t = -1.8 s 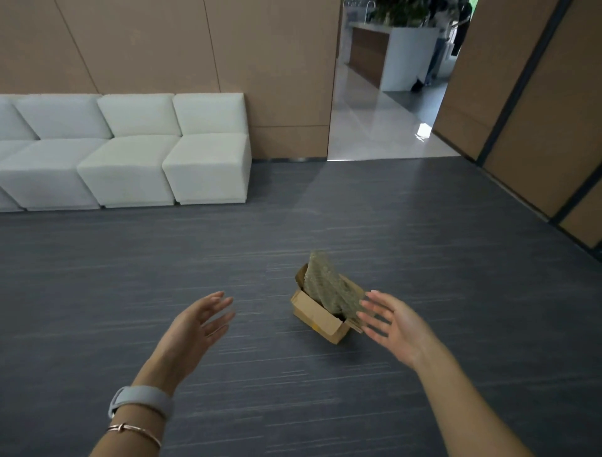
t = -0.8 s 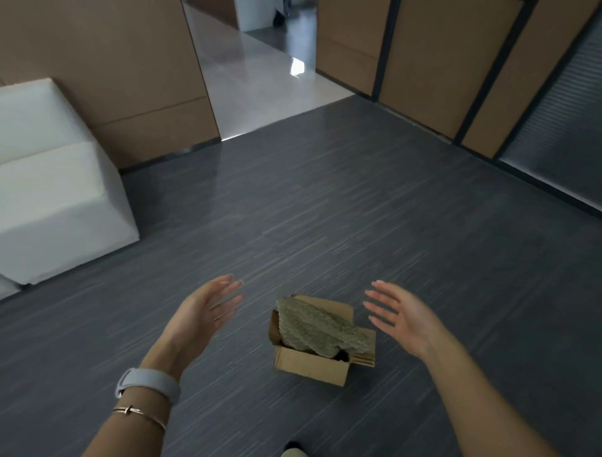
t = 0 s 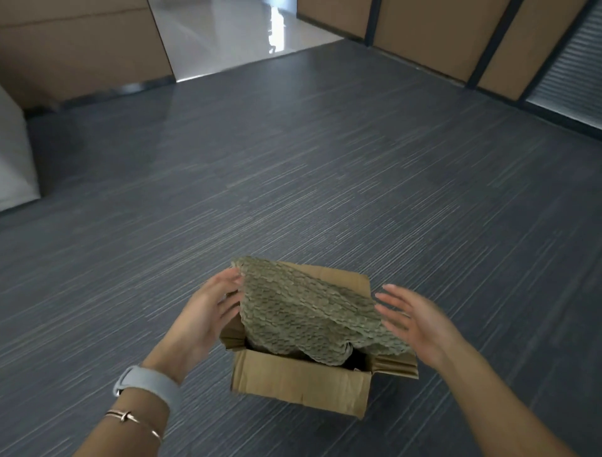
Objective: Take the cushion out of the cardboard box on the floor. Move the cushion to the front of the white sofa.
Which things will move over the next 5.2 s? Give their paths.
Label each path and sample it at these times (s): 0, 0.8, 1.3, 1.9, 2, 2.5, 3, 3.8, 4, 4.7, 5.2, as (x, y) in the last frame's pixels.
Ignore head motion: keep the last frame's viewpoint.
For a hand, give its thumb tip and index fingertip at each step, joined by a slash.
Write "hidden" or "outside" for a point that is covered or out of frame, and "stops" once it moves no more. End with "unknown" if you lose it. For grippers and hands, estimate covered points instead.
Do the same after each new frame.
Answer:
green textured cushion: (310, 318) (320, 319) (321, 312) (324, 259) (322, 242) hidden hidden hidden hidden hidden hidden
left hand: (242, 279)/(243, 265) (268, 317)/(242, 286) (269, 299)/(258, 290) (248, 221)/(240, 212) (233, 190)/(227, 184) unknown
right hand: (384, 287)/(378, 286) (375, 351)/(392, 343) (367, 327)/(370, 314) (410, 237)/(412, 224) (423, 213)/(417, 197) unknown

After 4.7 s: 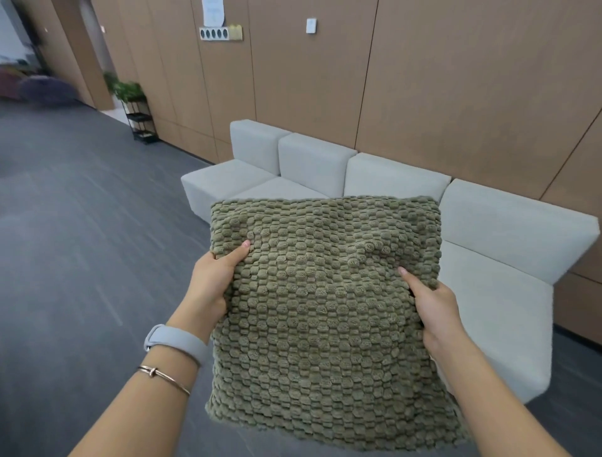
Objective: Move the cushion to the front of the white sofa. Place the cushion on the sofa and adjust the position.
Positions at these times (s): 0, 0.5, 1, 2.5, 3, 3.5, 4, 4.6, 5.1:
green textured cushion: (327, 318) (312, 209) (334, 172) (362, 172) (372, 185) (377, 188) (380, 180) (380, 181) (380, 187)
left hand: (253, 241)/(248, 242) (270, 159)/(267, 163) (304, 134)/(301, 137) (353, 150)/(351, 153) (359, 169)/(357, 169) (362, 174)/(361, 171) (367, 158)/(366, 158) (365, 153)/(364, 155) (364, 196)/(373, 182)
right hand: (398, 267)/(399, 265) (359, 183)/(362, 188) (368, 154)/(371, 160) (387, 166)/(390, 171) (394, 185)/(397, 189) (399, 192)/(402, 193) (411, 170)/(410, 171) (415, 167)/(417, 170) (382, 196)/(383, 187)

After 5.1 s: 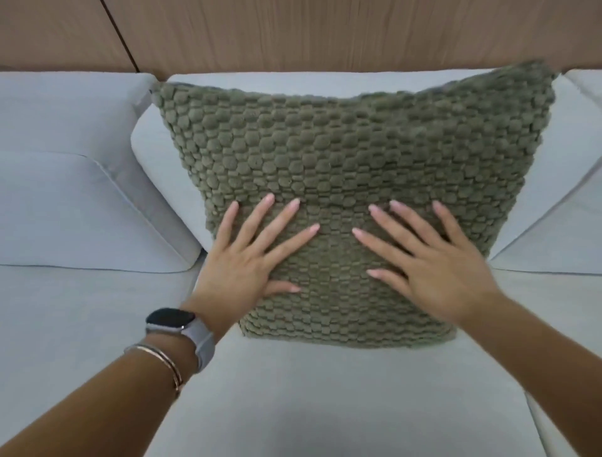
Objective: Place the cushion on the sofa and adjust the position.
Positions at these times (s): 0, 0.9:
left hand: (295, 285)/(310, 221) (212, 112)/(212, 109)
right hand: (374, 263)/(361, 222) (418, 311)/(431, 318)

